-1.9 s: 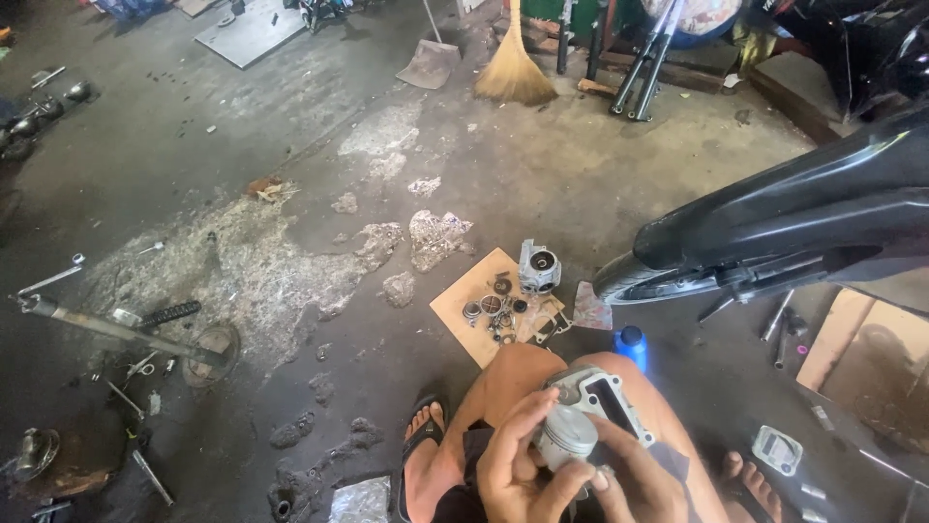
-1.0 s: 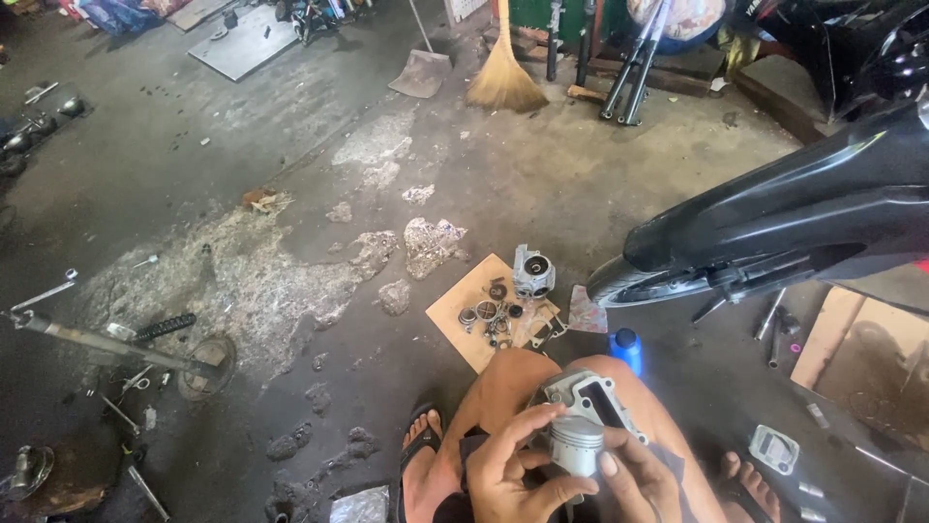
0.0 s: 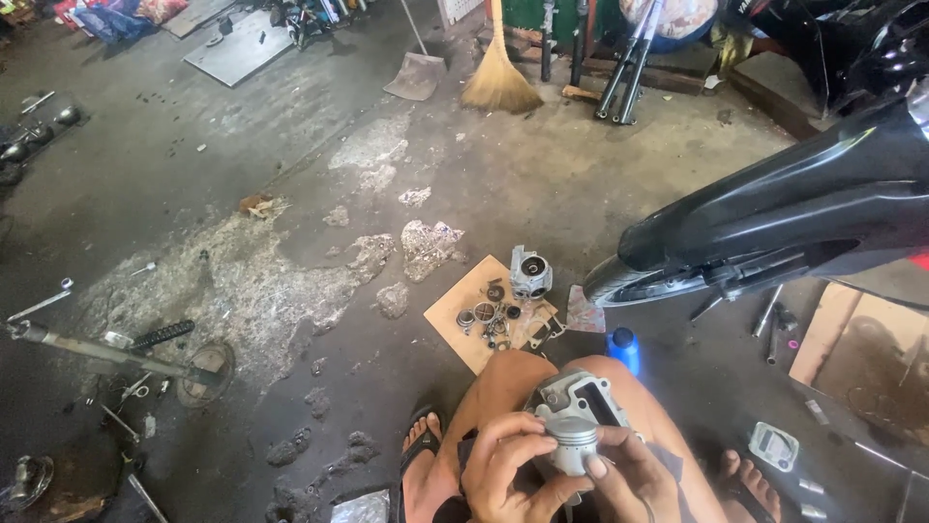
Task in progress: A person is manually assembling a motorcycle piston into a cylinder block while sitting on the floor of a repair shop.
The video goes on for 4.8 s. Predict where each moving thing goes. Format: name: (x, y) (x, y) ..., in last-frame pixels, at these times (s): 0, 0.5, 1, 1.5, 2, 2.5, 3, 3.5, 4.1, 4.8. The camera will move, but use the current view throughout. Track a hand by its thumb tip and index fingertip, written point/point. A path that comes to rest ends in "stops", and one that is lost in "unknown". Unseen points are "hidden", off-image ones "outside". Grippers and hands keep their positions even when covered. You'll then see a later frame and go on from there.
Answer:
silver piston: (573, 445) (575, 444) (573, 440) (575, 444) (574, 445) (571, 442) (568, 441) (560, 439) (555, 440) (548, 483)
left hand: (591, 476)/(551, 441) (588, 480)/(570, 447) (584, 475)/(575, 452) (586, 481)/(578, 461) (581, 481)/(572, 457) (561, 464)/(544, 415) (560, 465)/(550, 418) (555, 460)/(546, 410) (554, 456)/(555, 411) (599, 495)/(585, 489)
right hand: (596, 468)/(588, 440) (595, 467)/(591, 441) (595, 472)/(589, 437) (595, 474)/(585, 432) (594, 473)/(592, 435) (584, 475)/(594, 435) (581, 474)/(586, 436) (570, 473)/(580, 435) (566, 474)/(581, 435) (594, 428)/(593, 414)

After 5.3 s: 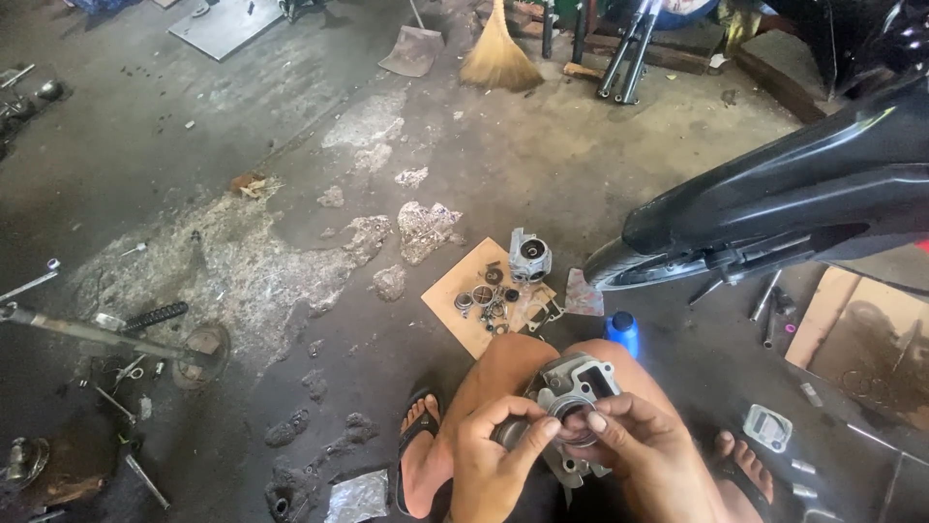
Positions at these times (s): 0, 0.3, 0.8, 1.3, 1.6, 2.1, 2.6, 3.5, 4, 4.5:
silver piston: (511, 433) (512, 436) (513, 442) (513, 441) (509, 446) (530, 460) (521, 453) (538, 443) (533, 415) (536, 406)
thin metal piston ring: (575, 421) (572, 417) (567, 420) (563, 418) (577, 417) (621, 407) (658, 427) hidden hidden (578, 423)
thin metal piston ring: hidden hidden hidden hidden (542, 406) (551, 416) (560, 427) hidden hidden hidden
left hand: (553, 428)/(544, 425) (541, 417)/(541, 419) (540, 421)/(543, 419) (532, 415)/(535, 419) (516, 411)/(521, 418) (541, 426)/(549, 432) (525, 412)/(531, 420) (539, 412)/(551, 410) (534, 430)/(533, 372) (525, 418)/(534, 388)
right hand: (602, 420)/(592, 416) (606, 418)/(599, 422) (596, 426)/(583, 429) (595, 427)/(587, 433) (609, 429)/(607, 412) (621, 415)/(628, 411) (681, 433)/(693, 428) (590, 435)/(585, 433) (627, 414)/(641, 412) (576, 446)/(580, 444)

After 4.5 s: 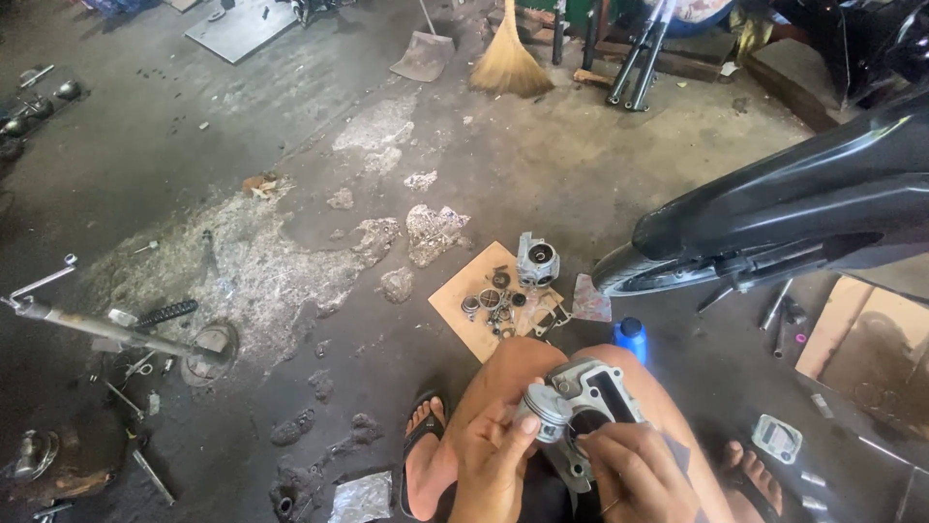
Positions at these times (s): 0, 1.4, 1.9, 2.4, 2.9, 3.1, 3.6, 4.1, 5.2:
silver piston: (543, 413) (551, 420) (553, 418) (554, 419) (553, 420) (552, 420) (553, 420) (551, 423) (575, 438)
thin metal piston ring: (585, 430) (579, 424) (574, 424) (570, 419) (566, 415) (564, 414) (563, 413) (560, 415) hidden
left hand: (532, 424)/(541, 394) (547, 438)/(545, 394) (549, 437)/(546, 393) (551, 436)/(548, 391) (551, 438)/(548, 393) (549, 438)/(547, 392) (549, 440)/(547, 392) (560, 449)/(549, 398) (606, 482)/(569, 405)
right hand: (583, 454)/(587, 452) (583, 450)/(583, 450) (586, 454)/(584, 446) (590, 458)/(589, 447) (591, 455)/(589, 448) (593, 457)/(588, 449) (591, 455)/(588, 449) (587, 461)/(589, 445) (596, 461)/(572, 419)

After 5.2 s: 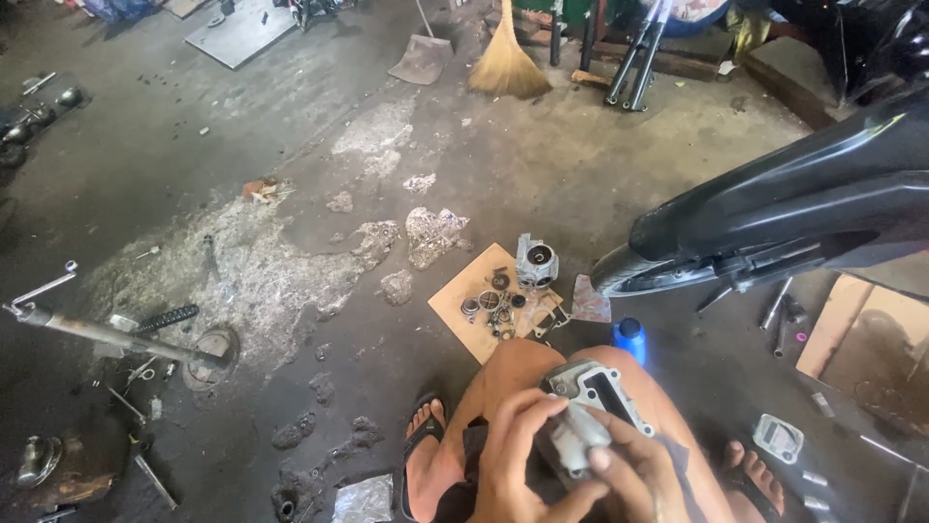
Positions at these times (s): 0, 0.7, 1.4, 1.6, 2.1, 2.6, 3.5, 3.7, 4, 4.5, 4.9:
silver piston: (576, 439) (579, 430) (581, 433) (581, 436) (580, 439) (581, 453) (564, 457) (561, 454) (556, 449) (506, 434) (542, 467)
left hand: (607, 483)/(569, 406) (569, 462)/(552, 431) (550, 440)/(544, 438) (551, 442)/(544, 439) (555, 444)/(544, 443) (559, 468)/(542, 448) (560, 489)/(562, 418) (553, 482)/(561, 415) (549, 469)/(562, 433) (507, 427)/(520, 410) (581, 469)/(575, 462)
right hand: (598, 462)/(574, 419) (580, 461)/(585, 414) (565, 472)/(598, 431) (563, 471)/(596, 433) (566, 475)/(595, 431) (599, 484)/(572, 434) (560, 502)/(570, 440) (557, 501)/(585, 405) (549, 492)/(574, 398) (608, 416)/(601, 401) (596, 418)/(592, 396)

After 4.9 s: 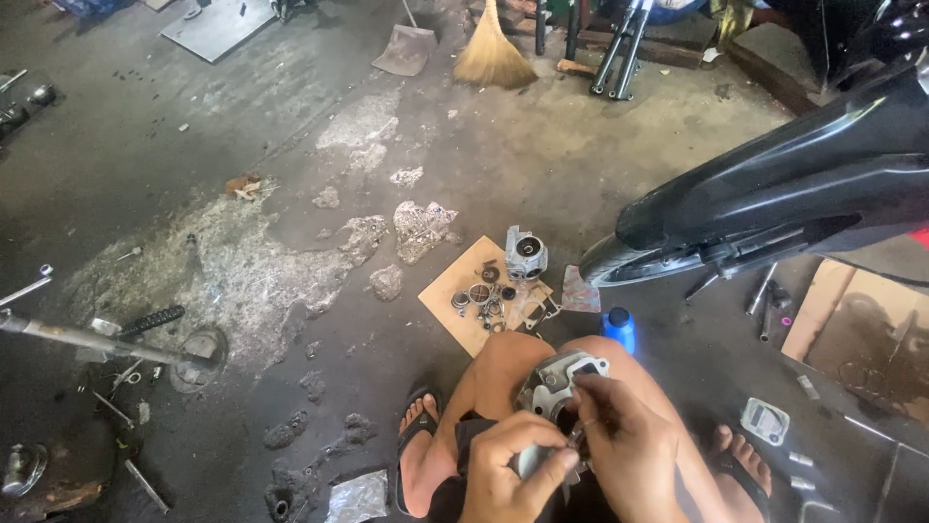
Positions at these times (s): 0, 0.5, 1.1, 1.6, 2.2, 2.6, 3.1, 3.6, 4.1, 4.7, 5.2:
silver piston: (531, 461) (494, 436) (469, 441) (494, 435) (477, 445) (489, 449) (516, 441) (519, 422) stops
thin metal piston ring: (572, 421) (554, 410) (545, 412) (551, 424) (588, 411) hidden hidden hidden (552, 436) (546, 431) (542, 430)
thin metal piston ring: hidden hidden hidden hidden (523, 411) (540, 426) hidden hidden hidden hidden hidden
left hand: (571, 461)/(565, 454) (527, 426)/(514, 418) (505, 429)/(494, 433) (532, 429)/(523, 426) (511, 425)/(500, 430) (514, 433)/(511, 434) (506, 427)/(535, 402) (536, 457)/(517, 387) (552, 458)/(522, 387) (555, 462)/(524, 396) (554, 464)/(526, 396)
right hand: (586, 409)/(582, 387) (572, 420)/(567, 409) (593, 395)/(575, 401) (563, 424)/(549, 424) (596, 425)/(608, 361) (613, 410)/(582, 417) (591, 413)/(589, 412) (601, 421)/(605, 400) (564, 442)/(570, 445) (560, 452)/(565, 443) (556, 450)/(554, 448)

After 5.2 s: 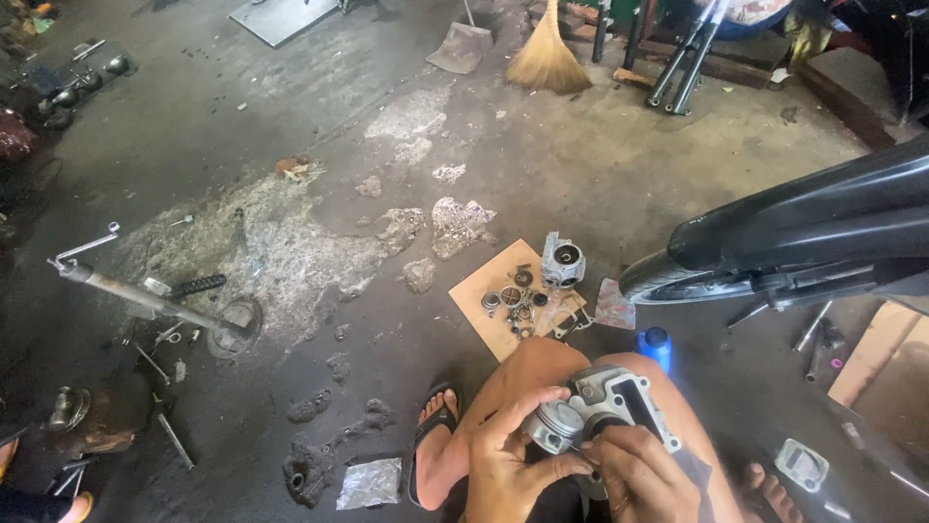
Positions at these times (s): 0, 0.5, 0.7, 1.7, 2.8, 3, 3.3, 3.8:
silver piston: (555, 426) (558, 427) (566, 428) (572, 429) (566, 430) (570, 435) (579, 440) (582, 442)
left hand: (592, 471)/(567, 400) (567, 454)/(562, 396) (569, 450)/(565, 398) (580, 469)/(569, 395) (549, 431)/(567, 390) (589, 464)/(568, 410) (591, 481)/(577, 409) (600, 483)/(560, 438)
right hand: (591, 459)/(588, 457) (597, 464)/(590, 454) (593, 461)/(589, 454) (596, 461)/(594, 454) (591, 458)/(597, 438) (580, 474)/(587, 426) (593, 477)/(589, 421) (597, 475)/(583, 421)

